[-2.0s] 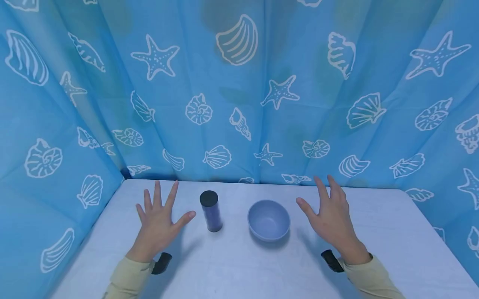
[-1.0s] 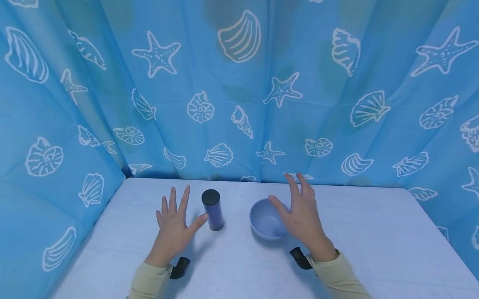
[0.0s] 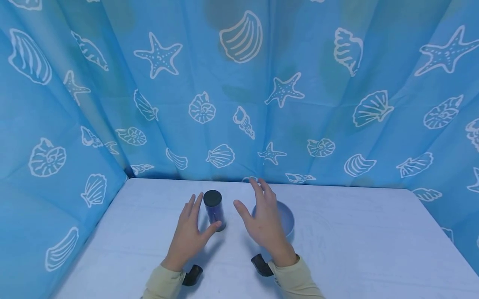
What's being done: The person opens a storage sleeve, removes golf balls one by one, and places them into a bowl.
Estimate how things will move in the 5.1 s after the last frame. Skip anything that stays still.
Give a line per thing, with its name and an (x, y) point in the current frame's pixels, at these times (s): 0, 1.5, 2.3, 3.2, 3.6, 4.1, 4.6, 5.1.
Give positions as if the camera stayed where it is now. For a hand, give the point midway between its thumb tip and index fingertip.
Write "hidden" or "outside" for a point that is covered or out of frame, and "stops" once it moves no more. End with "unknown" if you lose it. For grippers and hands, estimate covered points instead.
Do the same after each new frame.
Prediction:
black round cap: (213, 198) (215, 199) (222, 201) (227, 206) stops
blue golf ball: (216, 217) (212, 218) (209, 216) stops
right hand: (246, 189) (230, 195) (229, 194) (227, 197) stops

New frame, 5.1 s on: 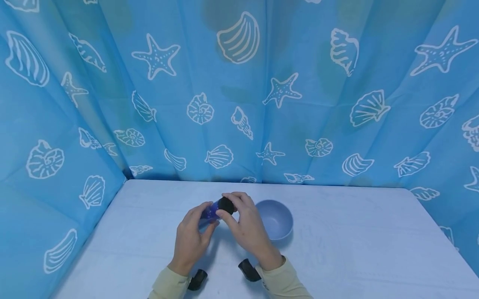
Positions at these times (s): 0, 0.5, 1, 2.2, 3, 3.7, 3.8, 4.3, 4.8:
black round cap: (226, 206) (225, 205) (227, 204) (232, 200) (233, 204) (228, 214) (228, 214) (226, 220) (226, 223)
right hand: (224, 201) (224, 200) (225, 199) (231, 194) (232, 198) (228, 207) (228, 208) (227, 215) (228, 219)

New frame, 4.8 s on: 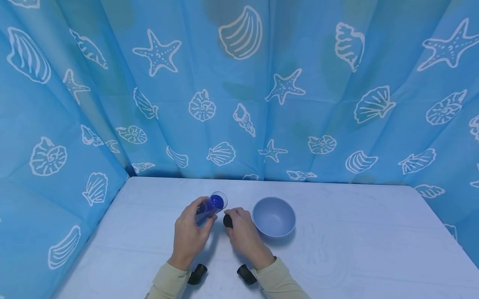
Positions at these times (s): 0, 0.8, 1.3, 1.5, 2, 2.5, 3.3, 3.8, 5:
right hand: (230, 216) (232, 219) (228, 218) (226, 214) (229, 203) (234, 196) (232, 194) (228, 196) (228, 199)

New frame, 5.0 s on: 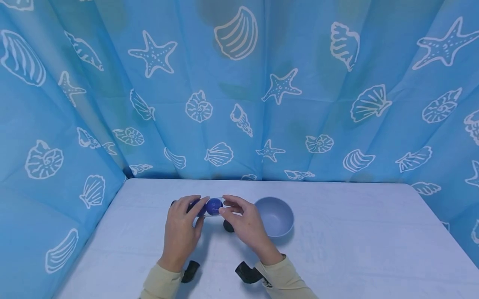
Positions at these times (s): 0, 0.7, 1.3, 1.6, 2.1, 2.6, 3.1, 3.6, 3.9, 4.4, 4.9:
blue golf ball: (214, 207) (213, 208) (212, 208) (220, 210) (221, 209) (222, 209) (223, 208) (226, 206) (228, 205) (237, 203) (246, 201)
right hand: (226, 199) (226, 202) (225, 204) (224, 204) (225, 204) (226, 203) (227, 202) (229, 200) (231, 199) (240, 198) (248, 197)

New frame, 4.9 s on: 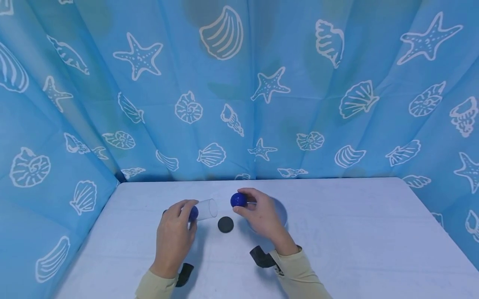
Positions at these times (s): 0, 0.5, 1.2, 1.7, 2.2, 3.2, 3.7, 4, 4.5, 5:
blue golf ball: (239, 201) (247, 199) (252, 206) (254, 209) (255, 211) (258, 216) hidden hidden hidden hidden
right hand: (240, 196) (249, 196) (254, 201) (256, 203) (256, 207) (258, 212) (258, 206) (254, 198) (245, 195) (239, 194)

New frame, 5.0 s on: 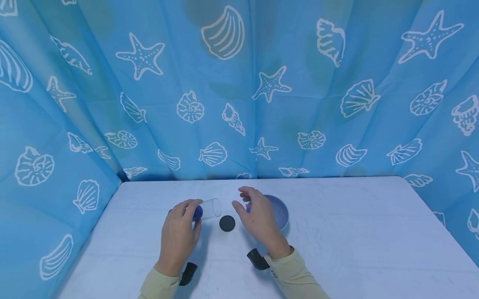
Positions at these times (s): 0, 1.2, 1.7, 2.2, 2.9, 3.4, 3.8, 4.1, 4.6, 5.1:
blue golf ball: (197, 213) (197, 212) (196, 213) (195, 212) (193, 211) (191, 209) (191, 209) (206, 211) (217, 211) (218, 211)
blue golf ball: hidden hidden hidden hidden hidden hidden hidden (190, 210) (201, 211) (202, 212)
right hand: (240, 193) (224, 200) (221, 202) stops

